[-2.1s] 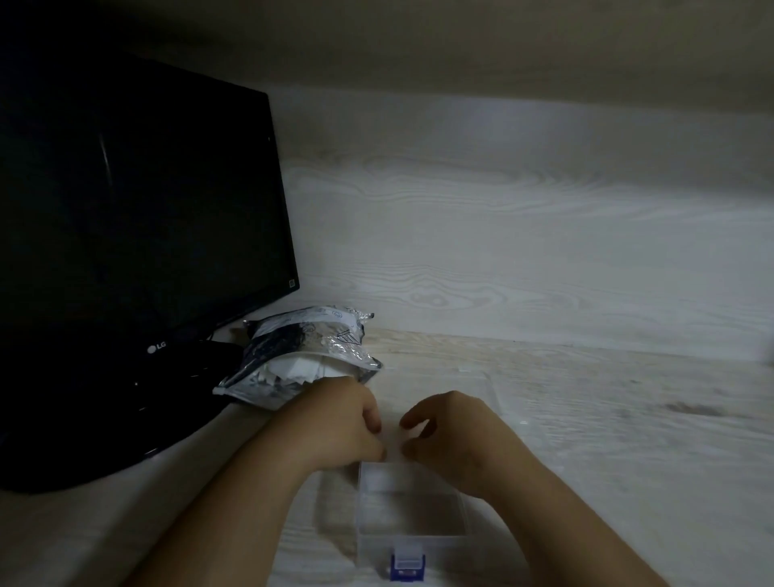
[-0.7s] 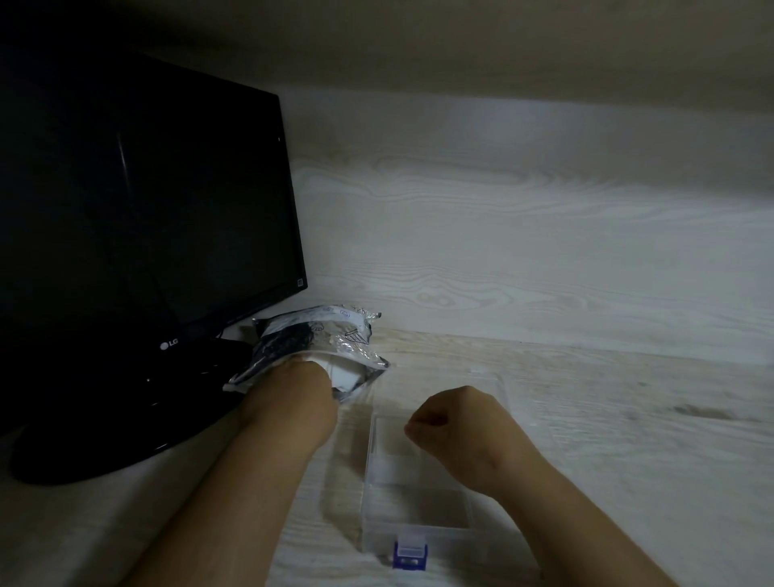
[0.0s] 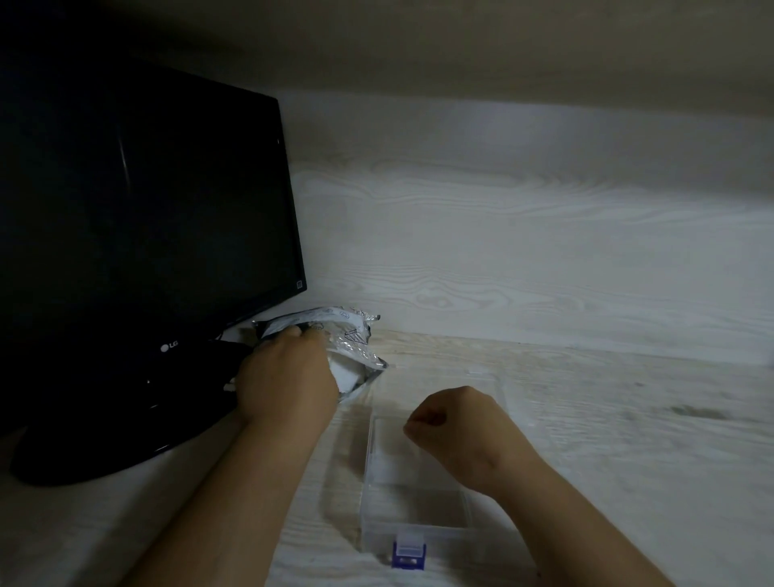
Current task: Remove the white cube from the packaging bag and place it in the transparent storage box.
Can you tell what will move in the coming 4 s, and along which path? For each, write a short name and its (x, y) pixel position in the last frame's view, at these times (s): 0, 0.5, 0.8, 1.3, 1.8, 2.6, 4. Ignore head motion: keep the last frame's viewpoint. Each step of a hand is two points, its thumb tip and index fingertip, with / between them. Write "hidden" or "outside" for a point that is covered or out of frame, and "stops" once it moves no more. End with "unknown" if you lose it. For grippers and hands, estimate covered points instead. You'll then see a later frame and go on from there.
white square pad: hidden (373, 365) (389, 404) (400, 401) (393, 434) (393, 440) (401, 453)
left hand: (310, 357)/(312, 346) (357, 355)/(370, 328) (377, 379)/(395, 371) (389, 395)/(381, 373) (389, 424)/(394, 413) (383, 432)/(390, 413) (332, 384)/(355, 387)
right hand: (409, 419)/(407, 426) (423, 401)/(416, 403) (425, 385)/(427, 384) (418, 403)/(424, 402) (409, 430)/(406, 430) (401, 435)/(394, 405) (422, 409)/(417, 422)

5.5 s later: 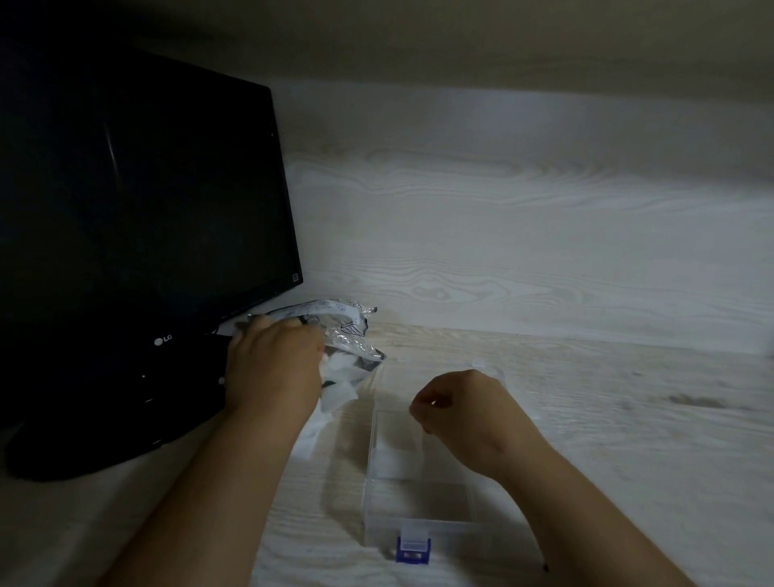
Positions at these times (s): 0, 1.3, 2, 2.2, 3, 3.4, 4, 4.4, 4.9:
white square pad: hidden hidden hidden (321, 372) (371, 363) (395, 386) (422, 373) (417, 393) (396, 427)
left hand: (309, 343)/(318, 348) (321, 417)/(338, 390) (310, 367)/(322, 364) (302, 359)/(318, 348) (346, 334)/(367, 316) (386, 338)/(392, 345) (406, 368)/(396, 362) (402, 381)/(407, 376) (392, 416)/(397, 401)
right hand: (416, 399)/(411, 411) (412, 400)/(410, 409) (411, 400)/(409, 408) (412, 400)/(408, 407) (426, 371)/(422, 373) (405, 381)/(425, 379) (434, 372)/(444, 370) (430, 395)/(432, 393) (410, 424)/(413, 415)

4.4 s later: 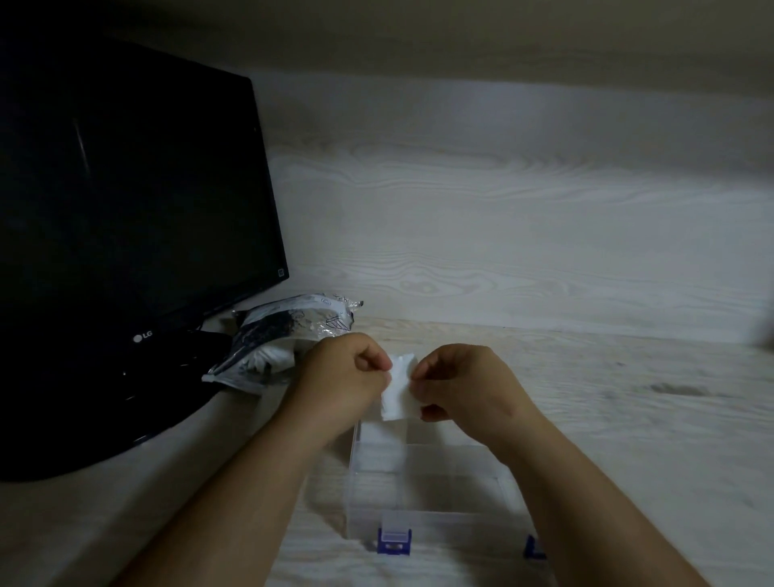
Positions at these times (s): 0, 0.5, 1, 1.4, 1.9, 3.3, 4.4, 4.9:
white square pad: (400, 386) (379, 421) stops
left hand: (386, 375)/(390, 370) (376, 410)/(381, 394) (377, 429)/(377, 408) (383, 428)/(380, 401) (387, 430)/(378, 404) (315, 422)/(322, 404) (306, 399)/(328, 396) (292, 358)/(323, 350)
right hand: (413, 388)/(415, 386) (394, 417)/(397, 409) (382, 429)/(382, 414) (382, 429)/(383, 407) (392, 427)/(390, 427) (412, 391)/(406, 407) stops

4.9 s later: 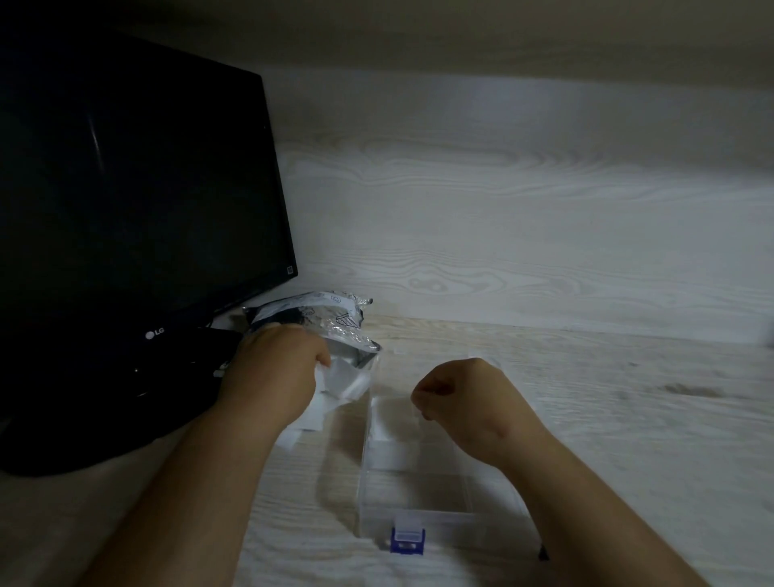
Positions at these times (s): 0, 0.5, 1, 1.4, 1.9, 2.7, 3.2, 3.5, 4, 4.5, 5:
small stack of white square pads: (319, 378) (356, 352) (405, 364) (412, 361) stops
left hand: (303, 356)/(334, 348) (339, 326)/(355, 311) (381, 329)/(391, 320) (389, 363)/(396, 329) (390, 365)/(399, 339) (382, 360)/(385, 356) (382, 366)/(386, 360) (380, 365)/(383, 362) (382, 359)/(387, 355) (393, 366)/(398, 346) (382, 339)/(399, 330)
right hand: (420, 389)/(414, 405) (425, 369)/(416, 375) (414, 368)/(426, 355) (417, 357)/(425, 351) (420, 362)/(426, 365) (434, 361)/(442, 361) (424, 374)/(432, 372) (421, 382)/(427, 378) (426, 369)/(442, 364) (426, 365)/(445, 363) (426, 365)/(434, 367)

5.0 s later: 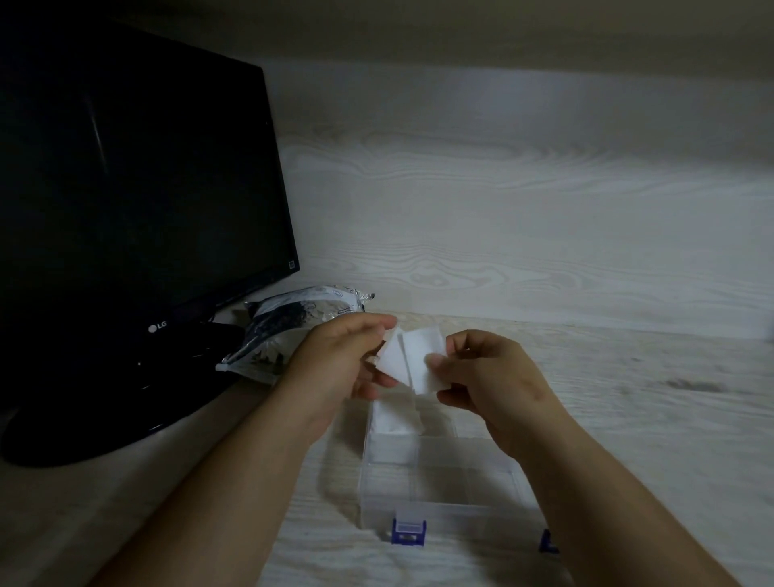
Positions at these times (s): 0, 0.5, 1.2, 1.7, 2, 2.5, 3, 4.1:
small stack of white square pads: (412, 358) (420, 356) (418, 358) (418, 355) (423, 351) (417, 373) (432, 372) (437, 442)
left hand: (383, 333)/(400, 323) (385, 360)/(404, 337) (396, 354)/(393, 357) (395, 343)/(394, 339) (382, 354)/(385, 342) (391, 363)/(410, 349) (406, 365)/(408, 360) (433, 421)/(432, 412)
right hand: (427, 359)/(435, 360) (434, 354)/(438, 355) (432, 351)/(437, 353) (434, 349)/(440, 352) (443, 341)/(447, 344) (419, 370)/(443, 365) (442, 370)/(443, 368) (444, 428)/(439, 431)

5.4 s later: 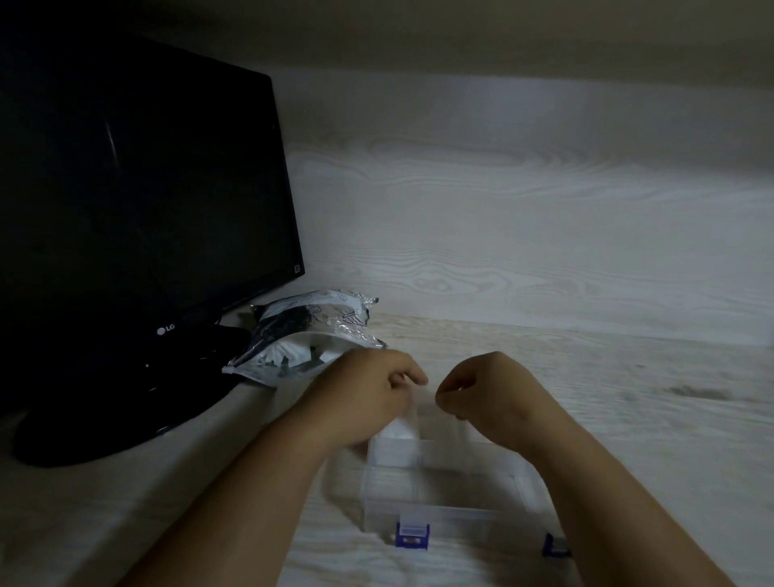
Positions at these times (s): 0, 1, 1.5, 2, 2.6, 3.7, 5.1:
white square pad: hidden hidden (353, 360) (368, 349) (433, 384) (447, 437) (441, 438)
left hand: (404, 381)/(429, 381) (361, 378)/(359, 364) (334, 357)/(345, 345) (336, 331)/(351, 324) (420, 348)/(409, 346) (433, 412)/(446, 402) (357, 358)/(385, 350)
right hand: (442, 394)/(436, 402) (435, 382)/(434, 392) (431, 379)/(433, 393) (434, 376)/(433, 387) (440, 375)/(452, 372) (453, 419)/(447, 417) (448, 394)/(440, 401)

